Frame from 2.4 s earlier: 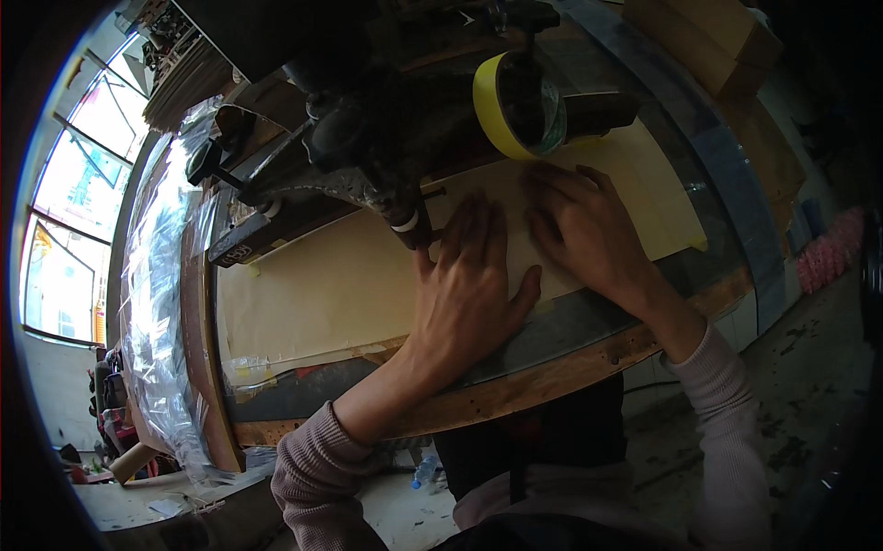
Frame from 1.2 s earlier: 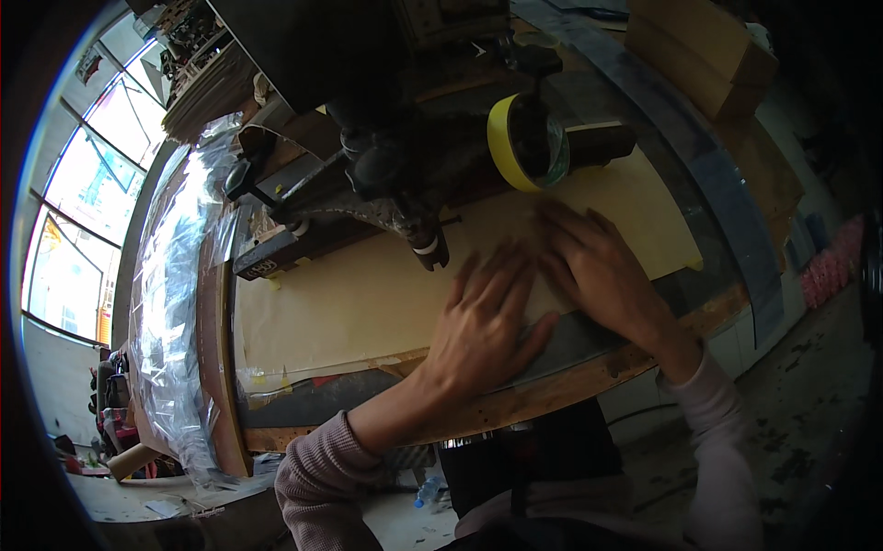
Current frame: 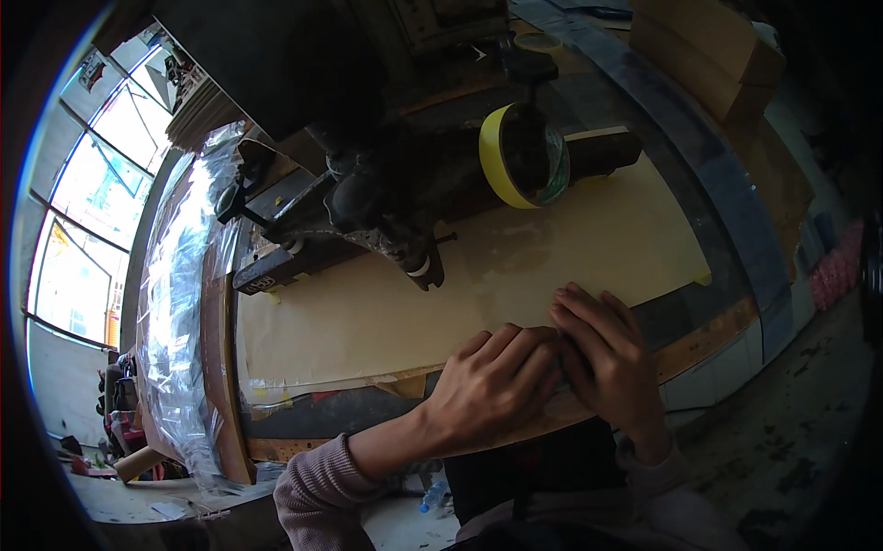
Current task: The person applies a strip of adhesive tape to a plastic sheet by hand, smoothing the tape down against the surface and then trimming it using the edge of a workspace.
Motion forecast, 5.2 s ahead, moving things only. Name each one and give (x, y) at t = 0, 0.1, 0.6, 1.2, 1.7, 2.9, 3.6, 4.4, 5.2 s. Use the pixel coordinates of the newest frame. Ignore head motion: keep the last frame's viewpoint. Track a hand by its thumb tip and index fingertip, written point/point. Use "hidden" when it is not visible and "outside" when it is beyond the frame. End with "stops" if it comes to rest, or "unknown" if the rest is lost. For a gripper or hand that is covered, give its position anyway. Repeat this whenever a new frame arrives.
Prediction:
long clear plastic sheet: (524, 296) (524, 297) (525, 297) (528, 297) (521, 311) (542, 362) (534, 373) (525, 391) (397, 523)
left hand: (545, 376)/(549, 348) (545, 376)/(549, 348) (545, 375)/(549, 347) (544, 375)/(549, 349) (476, 359)/(471, 355) (496, 428)/(521, 446) (475, 446)/(507, 466) (548, 514)/(543, 509) outside
right hand: (567, 348)/(562, 310) (567, 348)/(562, 310) (568, 348)/(562, 308) (567, 347)/(562, 309) (565, 328)/(563, 302) (601, 291)/(591, 288) (598, 301)/(586, 284) (583, 303)/(586, 258) (468, 475)/(441, 450)

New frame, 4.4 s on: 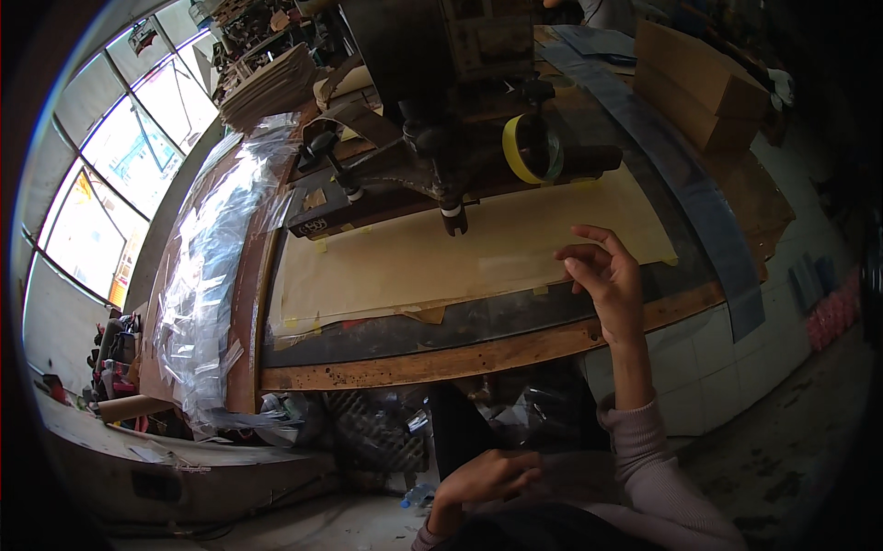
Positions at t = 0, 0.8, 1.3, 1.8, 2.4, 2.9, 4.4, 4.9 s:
long clear plastic sheet: (521, 337) (393, 465) (189, 230) (237, 231) hidden hidden hidden hidden
long clear plastic sheet: hidden hidden hidden hidden (696, 189) (637, 371) (562, 442) (515, 404)
left hand: (537, 476)/(531, 474) outside/(311, 521) (133, 339)/(117, 320) (233, 266)/(217, 256) (491, 383)/(498, 358) (594, 413)/(595, 372) (514, 446)/(529, 449) (484, 406)/(497, 399)
right hand: (568, 260)/(572, 230) (471, 390)/(450, 365) (216, 195)/(221, 179) (504, 469)/(472, 449) (696, 299)/(720, 285) (657, 368)/(667, 367) (588, 438)/(584, 391) (564, 396)/(550, 355)

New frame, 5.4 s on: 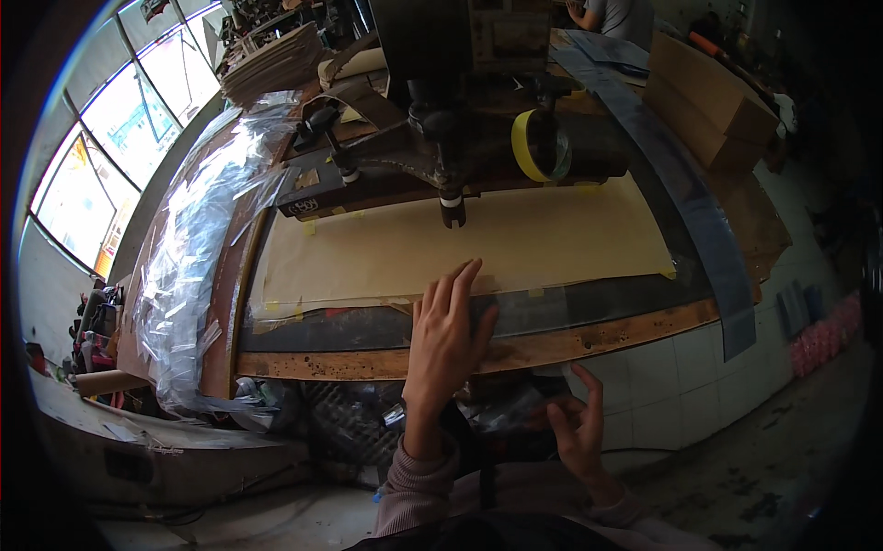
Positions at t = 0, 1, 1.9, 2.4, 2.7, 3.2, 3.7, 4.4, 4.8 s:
long clear plastic sheet: (513, 351) (501, 326) (497, 324) (509, 331) (524, 346) (508, 315) (505, 305) stops
left hand: (485, 311)/(477, 270) (491, 333)/(491, 277) (484, 319)/(479, 306) (489, 322)/(495, 301) (509, 332)/(502, 288) (517, 289)/(501, 249) (469, 346)/(466, 331) (456, 350)/(458, 329) (454, 351)/(456, 332)
right hand: (550, 407)/(568, 368) (516, 317)/(516, 287) (514, 318)/(515, 290) (530, 325)/(539, 316) (542, 435)/(554, 422) (521, 378)/(532, 327) (490, 340)/(520, 281) (501, 307)/(517, 260) (501, 308)/(517, 252)

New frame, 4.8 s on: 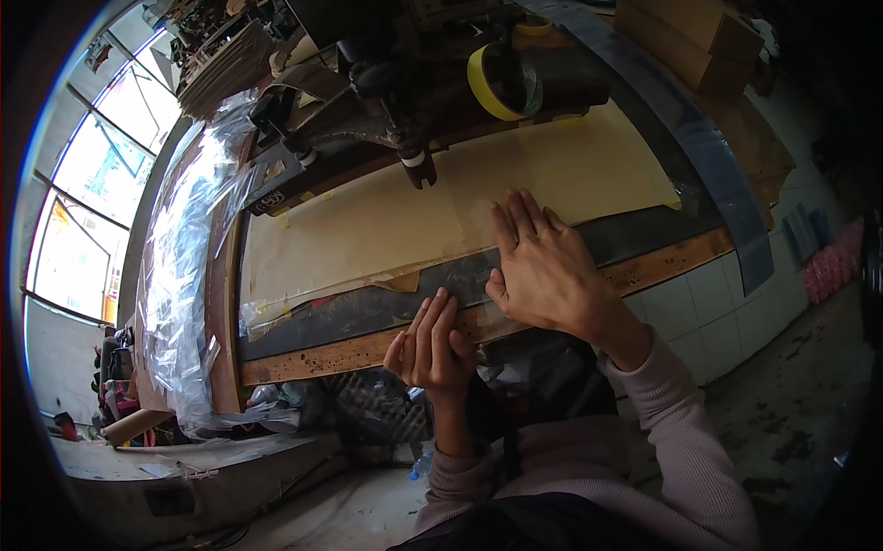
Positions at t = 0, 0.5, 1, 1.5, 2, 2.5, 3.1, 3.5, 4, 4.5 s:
left hand: (449, 324)/(450, 301) (448, 326)/(451, 300) (448, 329)/(450, 301) (448, 329)/(450, 302) (448, 331)/(450, 303) (449, 336)/(452, 303) stops
right hand: (495, 267)/(502, 203) (474, 262)/(502, 199) (471, 253)/(503, 195) (471, 247)/(499, 189) unknown

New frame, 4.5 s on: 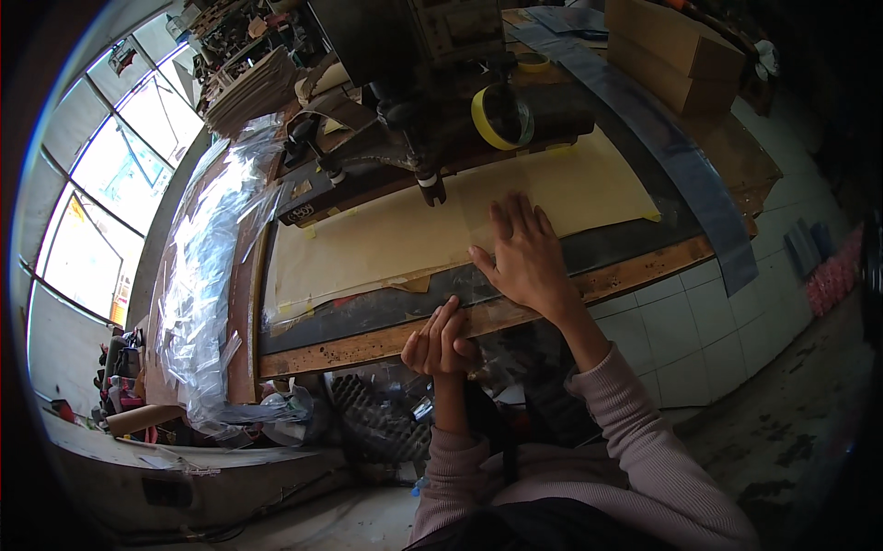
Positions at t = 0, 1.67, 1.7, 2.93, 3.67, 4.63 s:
left hand: (454, 337)/(460, 311) (457, 346)/(465, 333) (457, 346)/(464, 333) (457, 355)/(465, 335) stops
right hand: (474, 250)/(501, 202) (475, 260)/(497, 207) (475, 260)/(497, 207) (514, 291)/(517, 258) stops

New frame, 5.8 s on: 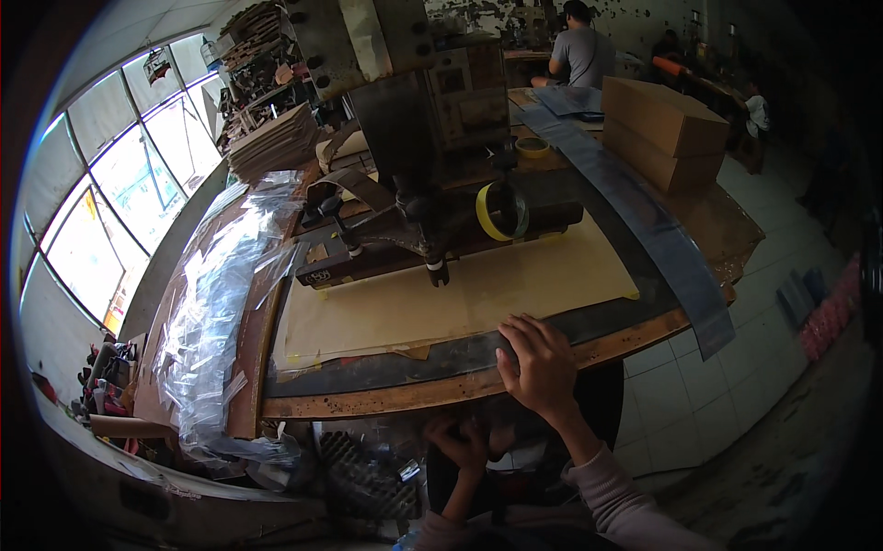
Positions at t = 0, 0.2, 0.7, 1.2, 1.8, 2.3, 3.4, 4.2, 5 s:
long clear plastic sheet: (491, 342) (498, 342) (499, 355) (497, 361) (476, 390) (521, 393) (509, 369) (508, 335) (502, 340)
left hand: (470, 420)/(459, 415) (496, 415)/(498, 405) (505, 404)/(513, 394) (486, 396)/(504, 393) (445, 408)/(465, 403) (514, 464)/(527, 449) (534, 456)/(521, 429) (519, 401)/(496, 325) (523, 402)/(486, 331)
right hand: (503, 351)/(507, 327) (506, 349)/(508, 326) (520, 341)/(517, 320) (563, 327)/(530, 325) (532, 350)/(514, 344) (521, 295)/(521, 285) (520, 302)/(512, 296) (532, 327)/(533, 314) (530, 329)/(533, 319)

